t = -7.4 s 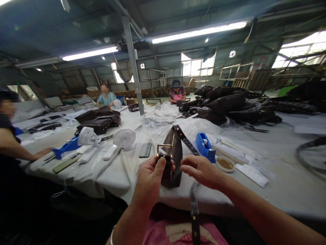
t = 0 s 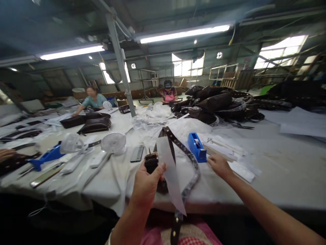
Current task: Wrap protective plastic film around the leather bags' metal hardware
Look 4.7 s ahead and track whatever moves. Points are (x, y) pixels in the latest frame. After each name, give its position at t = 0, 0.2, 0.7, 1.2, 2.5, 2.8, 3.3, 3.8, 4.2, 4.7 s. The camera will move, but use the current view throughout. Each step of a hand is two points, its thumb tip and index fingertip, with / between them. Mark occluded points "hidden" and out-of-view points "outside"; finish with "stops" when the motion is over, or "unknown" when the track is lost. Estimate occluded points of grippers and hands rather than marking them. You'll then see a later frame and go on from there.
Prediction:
dark brown leather bag with studded strap: (162, 162) (164, 160) (165, 161) (164, 166) (157, 164) (156, 166) (158, 163) (159, 162) (159, 162) (157, 164)
translucent white wrapping strip: (171, 174) (175, 170) (183, 164) hidden (161, 150) (160, 155) (159, 159) (160, 152) (162, 153) (163, 148)
left hand: (165, 162)/(158, 158) (170, 161)/(164, 160) (156, 160)/(162, 158) (162, 172)/(165, 170) (170, 177)/(171, 185) (166, 175)/(167, 173) (166, 175)/(168, 179) (167, 174)/(168, 181) (167, 173)/(166, 179) (163, 180)/(166, 189)
right hand: (204, 158)/(206, 163) (195, 172)/(191, 182) (183, 168)/(187, 176) unknown

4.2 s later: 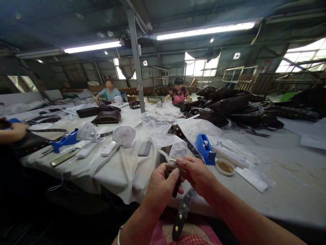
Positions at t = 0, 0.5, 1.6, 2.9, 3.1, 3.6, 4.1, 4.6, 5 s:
translucent white wrapping strip: (177, 148) (178, 144) (172, 145) (170, 153) (171, 150) (178, 154) (175, 159) (168, 153) (166, 151)
left hand: (181, 168)/(179, 173) (177, 174)/(179, 183) (176, 167)/(178, 163) (171, 165)/(173, 171) (171, 171)/(175, 169) (172, 169)/(174, 175) (169, 166)/(172, 163) (159, 162)/(163, 163) (160, 159)/(161, 159)
right hand: (177, 159)/(176, 168) (180, 155)/(181, 163) (182, 163)/(178, 166) (178, 169)/(175, 174) (181, 164)/(178, 168) (177, 173)/(175, 176) (179, 168)/(176, 171) (173, 169)/(169, 169) (169, 170)/(171, 175)

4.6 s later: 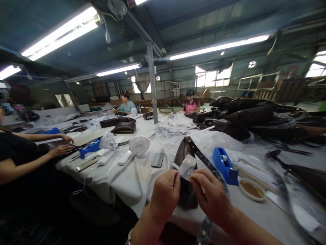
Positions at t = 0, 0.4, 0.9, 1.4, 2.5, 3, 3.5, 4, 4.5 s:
dark brown leather bag with studded strap: (186, 170) (190, 169) (191, 167) (191, 168) (189, 165) (195, 164) (197, 167) (192, 166) (195, 169)
translucent white wrapping strip: (186, 167) (183, 165) (185, 170) (187, 173) (195, 172) (201, 167) (203, 159) (188, 168) (193, 170)
left hand: (178, 176)/(181, 178) (178, 173)/(179, 172) (183, 181)/(185, 181) (183, 190)/(186, 191) (191, 174)/(192, 172) (201, 186)/(206, 185) (196, 184)/(200, 185) (191, 178)/(191, 176) (185, 184)/(183, 181)
right hand: (193, 185)/(189, 184) (188, 186)/(189, 191) (188, 178)/(192, 184) (200, 192)/(192, 189) (199, 193)/(198, 198) (208, 163)/(199, 166) (199, 165)/(194, 161) (203, 181)/(201, 173) (211, 235)/(208, 232)

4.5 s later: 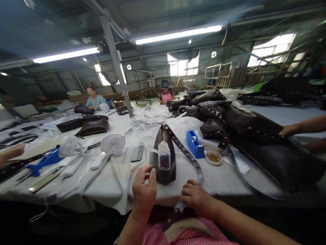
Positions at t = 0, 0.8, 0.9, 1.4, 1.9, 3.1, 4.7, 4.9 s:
dark brown leather bag with studded strap: (165, 155) (163, 169) (163, 169) (159, 167) (162, 161) (172, 162) (155, 140) (155, 136)
left hand: (156, 171)/(155, 169) (172, 229)/(172, 228) (171, 227)/(171, 225) (159, 215)/(161, 222) (155, 215)/(159, 222) outside unknown
right hand: (183, 204)/(181, 203) (181, 208)/(171, 205) (179, 208)/(170, 204) (173, 201)/(164, 198) (180, 206)/(171, 217) (188, 177)/(174, 186) (157, 121)/(155, 121) (156, 120)/(155, 121)

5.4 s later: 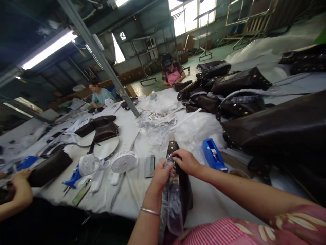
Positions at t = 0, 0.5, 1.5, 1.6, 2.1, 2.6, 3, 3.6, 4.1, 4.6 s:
dark brown leather bag with studded strap: (177, 187) (178, 182) (178, 170) (178, 170) (176, 172) (178, 173) (177, 166) (179, 169) stops
left hand: (174, 162)/(174, 161) (175, 159)/(176, 159) (176, 161)/(175, 162) (175, 163)/(174, 163) (173, 164)/(169, 162) (173, 159)/(170, 156) (170, 158)/(172, 159) (173, 158)/(174, 158) (175, 160)/(175, 160) (175, 153)/(171, 151)
right hand: (174, 158)/(172, 157) (176, 155)/(174, 157) (178, 143)/(179, 145) (178, 144)/(178, 145) (173, 148)/(168, 147) (173, 152)/(171, 151) (177, 145)/(172, 142) (178, 147)/(177, 149) (179, 146)/(177, 147) (175, 146)/(173, 147)

